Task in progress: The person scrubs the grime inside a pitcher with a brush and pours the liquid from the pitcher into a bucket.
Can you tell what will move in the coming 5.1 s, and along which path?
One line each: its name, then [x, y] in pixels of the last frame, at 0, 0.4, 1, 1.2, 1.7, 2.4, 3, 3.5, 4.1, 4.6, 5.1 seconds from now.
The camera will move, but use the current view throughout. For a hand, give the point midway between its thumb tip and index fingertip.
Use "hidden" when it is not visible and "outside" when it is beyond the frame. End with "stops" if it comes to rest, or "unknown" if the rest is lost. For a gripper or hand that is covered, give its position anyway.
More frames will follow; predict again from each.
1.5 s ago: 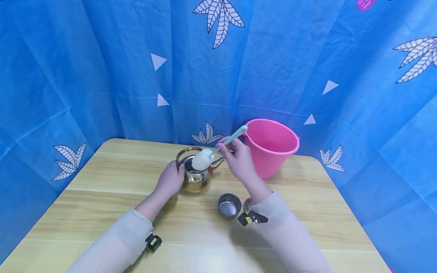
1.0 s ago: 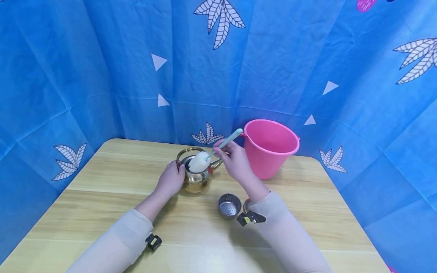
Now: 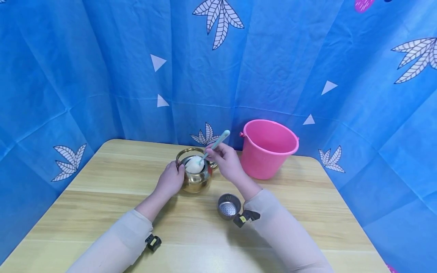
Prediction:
sponge brush with mint-green handle: [208, 153] [206, 154] [203, 155] [202, 156] [200, 157] [197, 160] [194, 162] [191, 163] [187, 164] [184, 163] [180, 161]
right hand: [203, 150] [201, 152] [196, 155] [195, 156] [193, 158] [190, 161] [188, 163] [186, 165] [182, 167] [179, 167] [175, 165]

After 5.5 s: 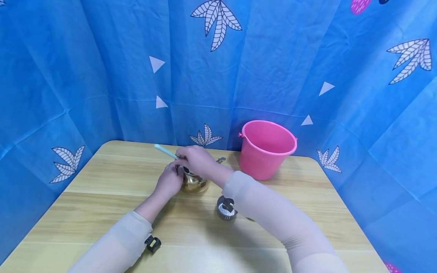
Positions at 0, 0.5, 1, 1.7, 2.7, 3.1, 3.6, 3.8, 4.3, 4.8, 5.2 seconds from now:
sponge brush with mint-green handle: [178, 159] [178, 154] [183, 150] [188, 147] [195, 145] [199, 146] [201, 148] [201, 148] [203, 151] stops
right hand: [174, 163] [173, 158] [176, 152] [181, 149] [187, 145] [191, 145] [193, 146] [195, 147] [197, 148] [196, 149] [195, 152]

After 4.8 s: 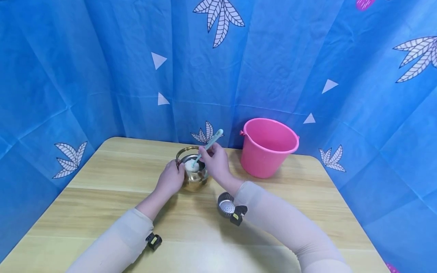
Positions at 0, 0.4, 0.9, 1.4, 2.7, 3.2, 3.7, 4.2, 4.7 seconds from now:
sponge brush with mint-green handle: [204, 151] [203, 153] [199, 156] [194, 161] [186, 163] [183, 161] [181, 158] [183, 152] [186, 148]
right hand: [197, 148] [196, 150] [191, 154] [188, 162] [180, 166] [178, 164] [177, 161] [178, 156] [181, 152]

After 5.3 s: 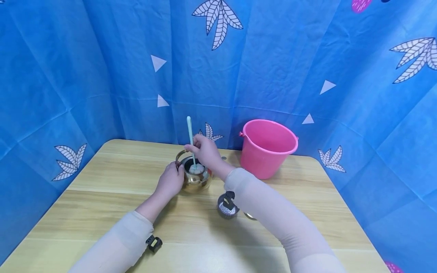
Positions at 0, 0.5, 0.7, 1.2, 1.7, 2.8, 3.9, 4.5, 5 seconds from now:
sponge brush with mint-green handle: [193, 146] [196, 145] [196, 145] [200, 147] [202, 148] [206, 151] [206, 152] [203, 154] [199, 157]
right hand: [186, 148] [189, 147] [191, 146] [194, 146] [196, 145] [201, 148] [200, 148] [196, 151] [191, 156]

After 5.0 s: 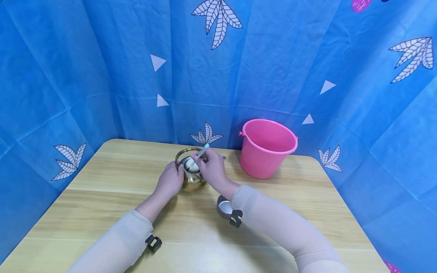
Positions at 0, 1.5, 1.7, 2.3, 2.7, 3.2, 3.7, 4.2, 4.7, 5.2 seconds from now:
sponge brush with mint-green handle: [198, 157] [188, 162] [186, 161] [184, 159] [183, 158] [183, 155] [185, 152] [188, 148] [189, 148] [194, 146]
right hand: [190, 156] [184, 166] [183, 166] [180, 164] [177, 162] [176, 159] [178, 156] [181, 153] [181, 151] [185, 148]

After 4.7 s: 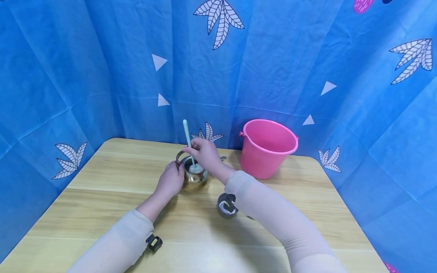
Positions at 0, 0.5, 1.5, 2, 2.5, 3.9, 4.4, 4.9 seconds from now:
sponge brush with mint-green handle: [190, 147] [195, 146] [201, 146] [204, 148] stops
right hand: [182, 150] [186, 147] [194, 145] [197, 145] [199, 145] stops

